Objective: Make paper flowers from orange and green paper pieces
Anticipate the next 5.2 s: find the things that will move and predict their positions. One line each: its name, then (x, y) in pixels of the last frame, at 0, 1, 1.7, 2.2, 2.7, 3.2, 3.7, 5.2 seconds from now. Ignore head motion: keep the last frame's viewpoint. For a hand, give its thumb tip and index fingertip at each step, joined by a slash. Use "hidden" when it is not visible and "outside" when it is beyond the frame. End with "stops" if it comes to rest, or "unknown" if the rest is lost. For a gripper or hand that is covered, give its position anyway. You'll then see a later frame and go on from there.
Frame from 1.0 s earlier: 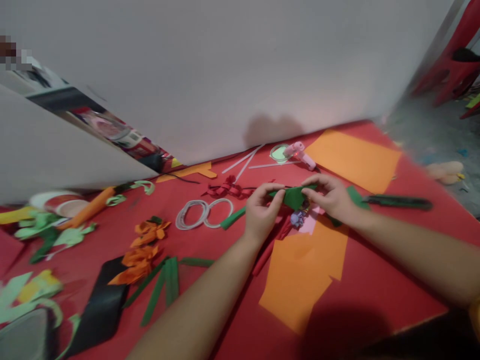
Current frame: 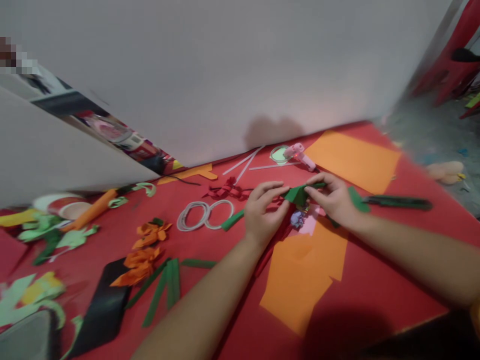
left hand: (285, 196)/(289, 188) (292, 205)/(297, 194) (298, 204)/(294, 204) (295, 203)/(294, 200) (295, 204)/(294, 204) (293, 201)/(292, 199) (292, 198)/(288, 198) (300, 217)/(298, 193)
right hand: (303, 189)/(308, 186) (302, 195)/(308, 191) (299, 202)/(300, 203) (300, 202)/(300, 202) (300, 203)/(298, 203) (300, 199)/(298, 198) (301, 193)/(301, 191) (310, 199)/(308, 197)

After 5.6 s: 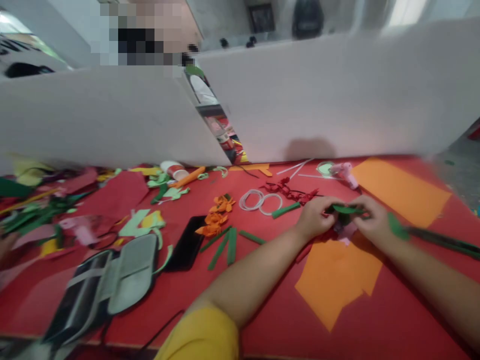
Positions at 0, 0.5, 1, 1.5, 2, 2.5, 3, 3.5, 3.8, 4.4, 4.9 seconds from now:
creased green paper square: (346, 212) (347, 224) (382, 280) (376, 294) (365, 282) (370, 254) (361, 256) (368, 253) (369, 248) (367, 242) (370, 249)
left hand: (337, 211)/(345, 205) (336, 226)/(344, 215) (364, 272)/(374, 264) (375, 286)/(364, 286) (368, 280)/(366, 271) (362, 251)/(348, 249) (347, 249)/(360, 243) (349, 245)/(343, 232) (353, 249)/(343, 241) (349, 242)/(342, 217) (340, 240)/(341, 234)
right hand: (351, 212)/(347, 207) (359, 224)/(351, 221) (402, 286)/(389, 281) (396, 285)/(389, 293) (384, 279)/(377, 281) (385, 262)/(384, 257) (387, 260)/(378, 256) (392, 258)/(383, 263) (391, 272)/(385, 254) (384, 252)/(384, 234) (406, 259)/(393, 268)

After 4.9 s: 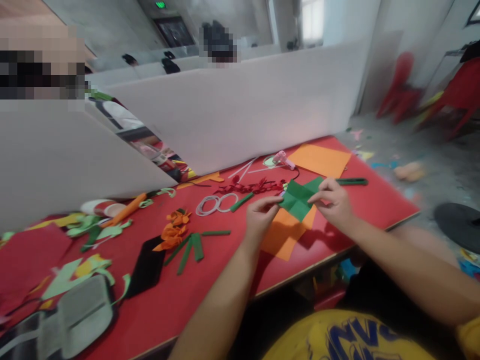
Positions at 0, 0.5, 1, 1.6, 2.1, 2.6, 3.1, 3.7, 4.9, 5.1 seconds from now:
creased green paper square: (297, 200) (296, 198) (293, 199) (299, 208) (299, 214) (300, 212) (301, 209) (304, 211) (303, 210) (300, 208)
left hand: (280, 203)/(280, 199) (283, 200)/(280, 197) (280, 203)/(281, 201) (292, 208)/(288, 206) (295, 210)/(288, 202) (294, 209)/(290, 207) (298, 216)/(295, 213) (298, 217)/(298, 215) (297, 212)/(297, 208) (296, 210)/(295, 207)
right hand: (314, 195)/(308, 203) (308, 195)/(309, 195) (311, 200)/(307, 201) (303, 202)/(303, 198) (301, 209)/(302, 206) (299, 216)/(298, 207) (301, 212)/(299, 209) (301, 214)/(298, 212) (306, 210)/(302, 211) (305, 207)/(304, 206)

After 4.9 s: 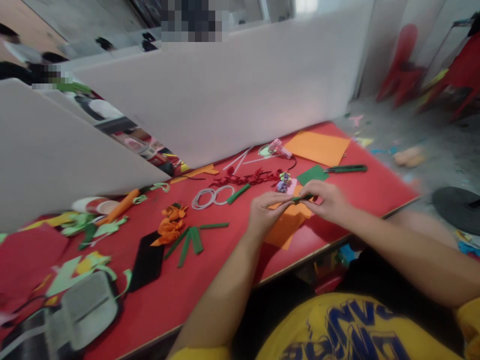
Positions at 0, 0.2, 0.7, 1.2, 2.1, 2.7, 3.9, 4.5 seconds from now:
right hand: (303, 200)/(299, 201) (302, 197)/(301, 196) (301, 197)/(303, 196) (299, 196)/(306, 191) (292, 209)/(294, 205) (296, 205)/(293, 205) (298, 194)/(303, 193) (295, 196)/(301, 195)

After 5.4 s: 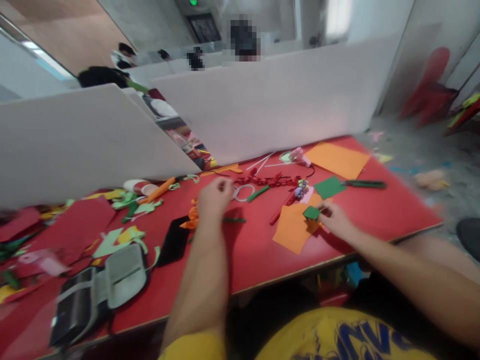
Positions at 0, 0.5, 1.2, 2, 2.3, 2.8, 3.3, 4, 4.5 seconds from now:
orange paper flower: (194, 208) (206, 210) (219, 212) stops
right hand: (312, 214)/(315, 214) (309, 219)/(311, 220) (318, 222)/(311, 217) (336, 266)/(330, 250) (332, 244)/(340, 246) (330, 246)/(335, 247) (332, 245)/(340, 247) (325, 242)/(333, 246) (326, 234)/(331, 236)

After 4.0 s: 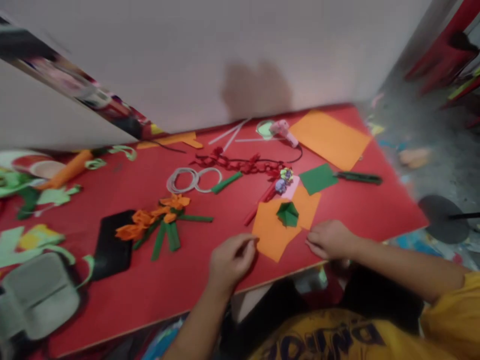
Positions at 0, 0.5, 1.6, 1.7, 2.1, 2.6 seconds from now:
left hand: (250, 243)/(255, 241) (253, 240)/(254, 235) (253, 240)/(256, 236) (253, 240)/(256, 236) (250, 237)/(252, 231) (247, 231)/(248, 227)
right hand: (308, 245)/(315, 246) (309, 236)/(314, 236) (311, 237)/(319, 239) (311, 237)/(320, 239) (312, 234)/(322, 237) (308, 230)/(317, 229)

